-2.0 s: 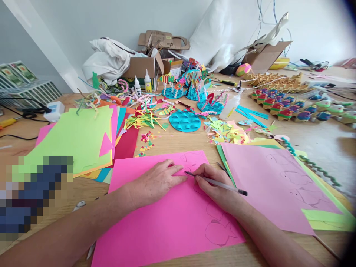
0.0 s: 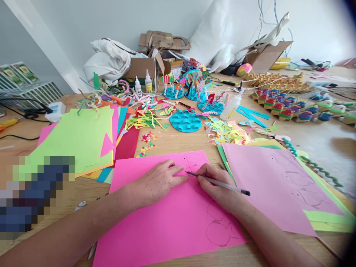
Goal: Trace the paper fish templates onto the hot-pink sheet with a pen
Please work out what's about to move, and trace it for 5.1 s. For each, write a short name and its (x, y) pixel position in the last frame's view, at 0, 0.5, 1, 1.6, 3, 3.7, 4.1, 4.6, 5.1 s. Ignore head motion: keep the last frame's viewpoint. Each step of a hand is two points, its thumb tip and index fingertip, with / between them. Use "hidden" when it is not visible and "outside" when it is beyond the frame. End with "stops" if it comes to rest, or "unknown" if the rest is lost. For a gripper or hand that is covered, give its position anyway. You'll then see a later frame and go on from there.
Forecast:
clear ballpoint pen with black ends: (218, 183) (268, 195) (246, 205) (236, 204) (244, 208) (237, 206) (238, 206) (245, 208) (238, 208)
left hand: (176, 181)/(185, 179) (178, 183)/(185, 182) (178, 198)/(187, 197) (188, 207)/(197, 202) stops
right hand: (199, 177)/(197, 180) (226, 182)/(223, 183) (222, 193)/(216, 192) (215, 194)/(211, 194) (223, 201)/(221, 204) (215, 193)/(211, 194) (217, 195)/(214, 196) (224, 202)/(223, 205) (211, 192)/(208, 192)

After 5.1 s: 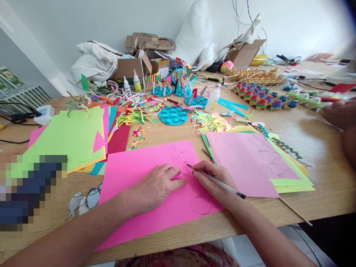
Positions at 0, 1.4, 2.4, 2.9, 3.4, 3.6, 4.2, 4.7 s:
right hand: (194, 172)/(192, 173) (202, 178)/(202, 182) (196, 173)/(194, 175) (201, 178)/(201, 181) (196, 173)/(194, 176) (195, 172)/(193, 174) (202, 178)/(201, 181) (197, 176)/(195, 179)

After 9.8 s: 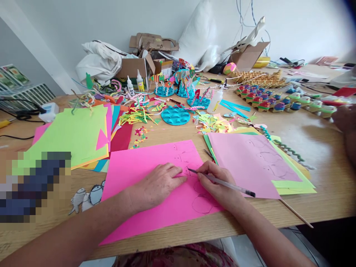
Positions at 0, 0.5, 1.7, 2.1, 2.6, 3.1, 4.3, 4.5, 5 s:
clear ballpoint pen with black ends: (221, 182) (214, 183) (216, 183) (263, 197) (244, 207) (238, 204) (233, 204) (235, 206) (242, 207)
left hand: (178, 185)/(187, 180) (179, 185)/(184, 182) (178, 185)/(185, 183) (176, 182)/(183, 181) (185, 196)/(194, 198) (187, 199)/(197, 198) (185, 198)/(197, 198) stops
right hand: (199, 174)/(198, 177) (195, 176)/(193, 178) (197, 176)/(195, 179) (220, 181)/(220, 183) (218, 194)/(216, 196) (213, 192)/(210, 195) (209, 191)/(207, 193) (211, 193)/(209, 196) (218, 199)/(218, 204)

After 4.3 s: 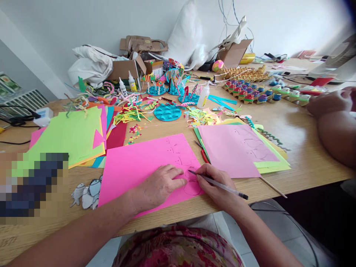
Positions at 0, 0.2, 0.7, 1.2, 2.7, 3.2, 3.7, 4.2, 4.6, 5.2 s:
clear ballpoint pen with black ends: (218, 184) (220, 185) (225, 185) (220, 184) (225, 183) (220, 184) (225, 185) (223, 187) (221, 184) (220, 184)
right hand: (198, 175)/(196, 178) (199, 177)/(198, 179) (206, 181)/(206, 185) (200, 175)/(198, 178) (203, 177)/(203, 180) (200, 177)/(198, 180) (206, 181)/(206, 184) (200, 179)/(200, 183) stops

